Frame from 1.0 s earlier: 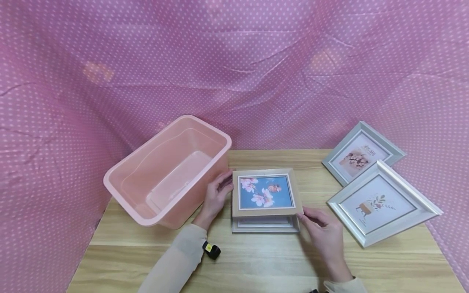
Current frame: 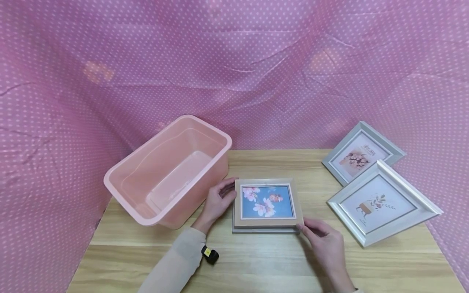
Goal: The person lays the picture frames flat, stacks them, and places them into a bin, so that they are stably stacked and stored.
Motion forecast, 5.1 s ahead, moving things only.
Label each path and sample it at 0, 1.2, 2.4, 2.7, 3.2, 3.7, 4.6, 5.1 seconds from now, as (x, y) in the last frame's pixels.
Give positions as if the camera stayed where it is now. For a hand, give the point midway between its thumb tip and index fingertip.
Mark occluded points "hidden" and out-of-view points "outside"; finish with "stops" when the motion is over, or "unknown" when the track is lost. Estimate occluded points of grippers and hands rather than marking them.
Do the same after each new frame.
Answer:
left hand: (232, 185) (231, 189) (234, 181) (238, 180) (251, 180) (265, 181) (286, 186) (301, 189)
right hand: (295, 223) (291, 227) (311, 215) (319, 212) (337, 210) (356, 209) (388, 217) (406, 219)

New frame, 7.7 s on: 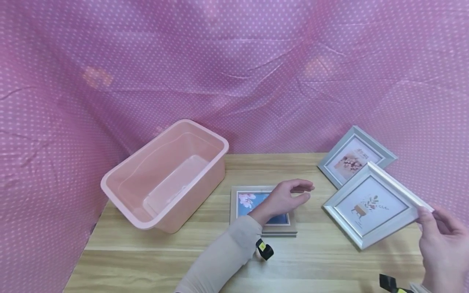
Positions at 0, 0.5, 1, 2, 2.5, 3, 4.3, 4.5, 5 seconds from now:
silver-white picture frame with deer print: (370, 206) (371, 205) (368, 204) (350, 196) (338, 192) (328, 190) (308, 190) stops
left hand: (308, 190) (306, 190) (306, 190) (307, 193) (298, 190) (289, 188) (272, 187) (271, 187) (270, 190)
right hand: (422, 205) (426, 197) (426, 194) (404, 177) (388, 170) (374, 167) (345, 161) (343, 161) (342, 162)

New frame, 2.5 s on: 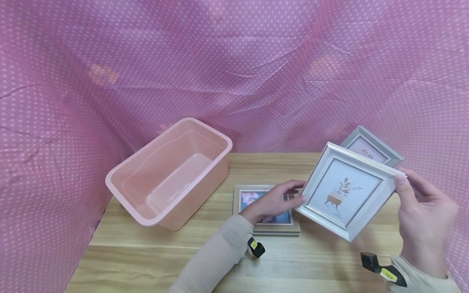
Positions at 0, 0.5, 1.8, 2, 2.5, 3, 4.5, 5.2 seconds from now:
silver-white picture frame with deer print: (342, 192) (332, 190) (312, 189) (310, 189) (309, 190) (309, 188) (297, 186) (293, 186)
left hand: (302, 190) (293, 188) (276, 186) (274, 187) (274, 189) (268, 200) (251, 198) (243, 195)
right hand: (394, 171) (379, 167) (350, 162) (348, 162) (347, 162) (347, 161) (342, 168) (338, 177)

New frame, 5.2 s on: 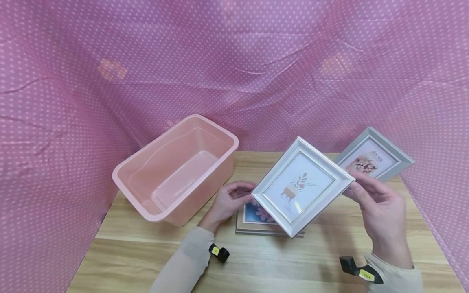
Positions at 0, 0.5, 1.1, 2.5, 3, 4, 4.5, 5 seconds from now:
silver-white picture frame with deer print: (300, 186) (296, 187) (291, 191) (275, 193) (274, 194) (270, 199) stops
left hand: (249, 193) (243, 191) (239, 187) (232, 178) (233, 178) (234, 180) stops
right hand: (347, 178) (341, 187) (337, 198) (314, 215) (308, 218) (302, 223) stops

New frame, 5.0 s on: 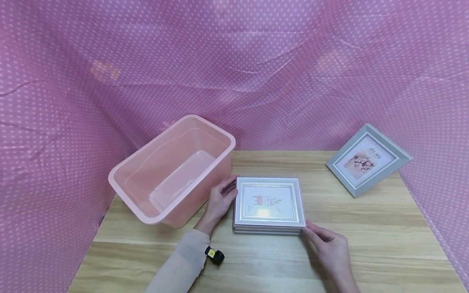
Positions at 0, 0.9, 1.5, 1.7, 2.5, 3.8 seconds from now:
left hand: (232, 183) (232, 184) (229, 181) (229, 179) (240, 174) (275, 175)
right hand: (299, 224) (298, 226) (306, 219) (311, 215) (333, 202) (381, 183)

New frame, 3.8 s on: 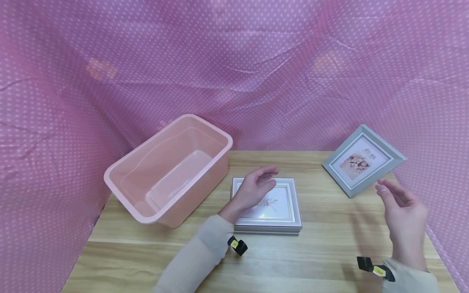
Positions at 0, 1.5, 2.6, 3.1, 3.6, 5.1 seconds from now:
gray-green picture frame with bouquet print: (359, 161) (359, 161) (360, 162) (358, 161) (355, 161) (332, 171)
left hand: (271, 175) (297, 177) (298, 174) (296, 170) (298, 169) (289, 168)
right hand: (376, 183) (386, 167) (386, 165) (389, 161) (388, 159) (363, 161)

